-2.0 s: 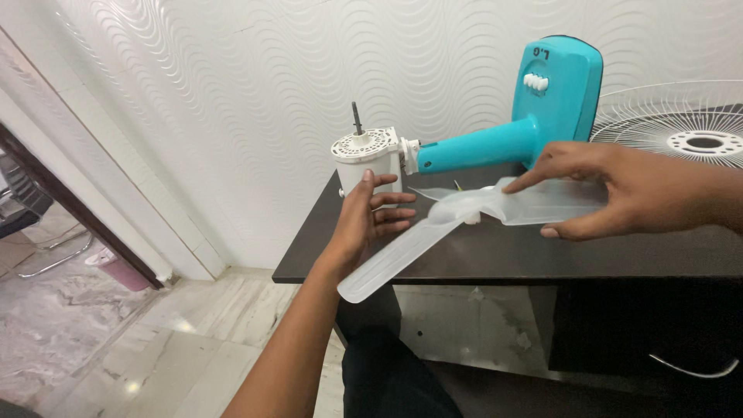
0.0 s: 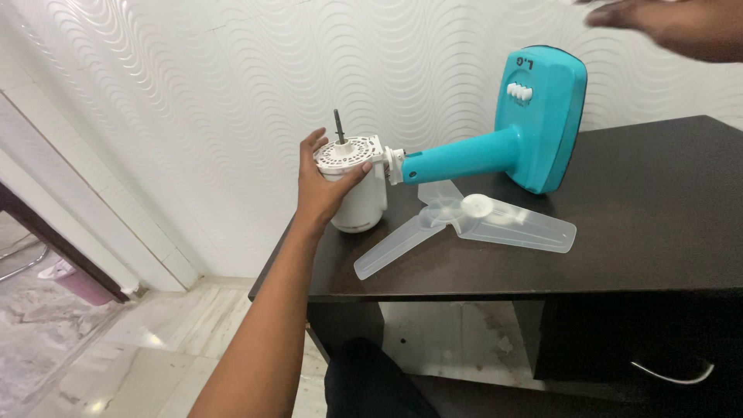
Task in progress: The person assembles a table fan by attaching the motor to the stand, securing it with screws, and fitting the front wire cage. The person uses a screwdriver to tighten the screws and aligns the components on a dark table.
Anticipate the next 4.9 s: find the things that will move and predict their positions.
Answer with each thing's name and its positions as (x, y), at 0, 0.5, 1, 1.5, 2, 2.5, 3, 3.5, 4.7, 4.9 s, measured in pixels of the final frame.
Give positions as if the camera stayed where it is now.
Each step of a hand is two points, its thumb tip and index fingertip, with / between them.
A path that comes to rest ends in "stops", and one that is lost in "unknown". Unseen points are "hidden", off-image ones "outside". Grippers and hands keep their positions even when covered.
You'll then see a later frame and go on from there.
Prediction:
white wire fan cage: hidden (329, 116) (337, 150) (337, 148) (337, 151) (340, 150) stops
left hand: (369, 168)/(323, 131) (372, 186)/(329, 155) (373, 189)/(326, 160) (371, 197)/(345, 171) (367, 199)/(349, 170) (377, 196)/(345, 164) (376, 194)/(350, 165) (374, 192)/(336, 170) (370, 200)/(342, 174) (366, 203)/(366, 181)
right hand: (607, 39)/(598, 9) (405, 171)/(389, 160) (422, 199)/(396, 184) (440, 184)/(425, 162) (417, 200)/(403, 180) (431, 191)/(413, 171) (399, 206)/(388, 186) (426, 194)/(412, 186) (461, 184)/(433, 166) (462, 165)/(435, 148)

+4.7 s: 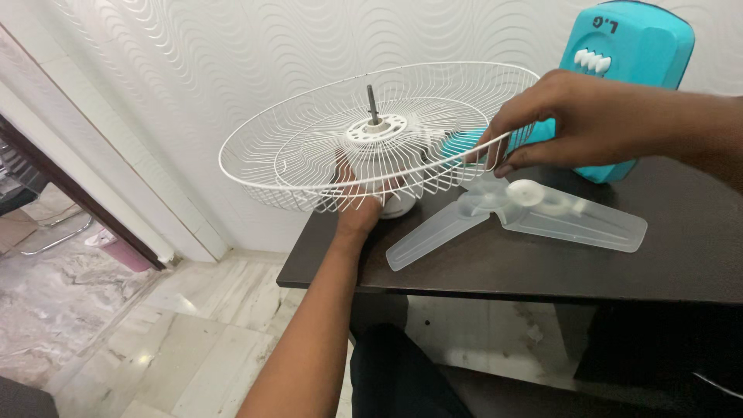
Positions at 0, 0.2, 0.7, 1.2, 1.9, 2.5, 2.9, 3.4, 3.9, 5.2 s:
translucent three-blade fan propeller: (486, 203) (486, 203) (486, 203) (486, 203) (486, 203) (497, 205) (535, 200) outside outside outside
white plastic ring nut: (554, 203) (554, 203) (554, 203) (554, 203) (554, 203) (554, 203) (554, 203) (554, 203) (554, 203) (575, 164)
left hand: (399, 185)/(370, 156) (394, 187)/(396, 163) (395, 180)/(395, 158) (397, 183)/(357, 152) (397, 180)/(364, 150) (399, 185)/(381, 157) (396, 179)/(362, 155) (392, 187)/(380, 159) (392, 193)/(387, 163) (544, 227)/(538, 167)
right hand: (513, 172)/(479, 151) (515, 151)/(483, 129) (515, 177)/(494, 165) (521, 139)/(506, 138) (524, 242)/(529, 172) (522, 236)/(524, 177) (563, 236)/(558, 167) outside outside (573, 183)/(582, 169)

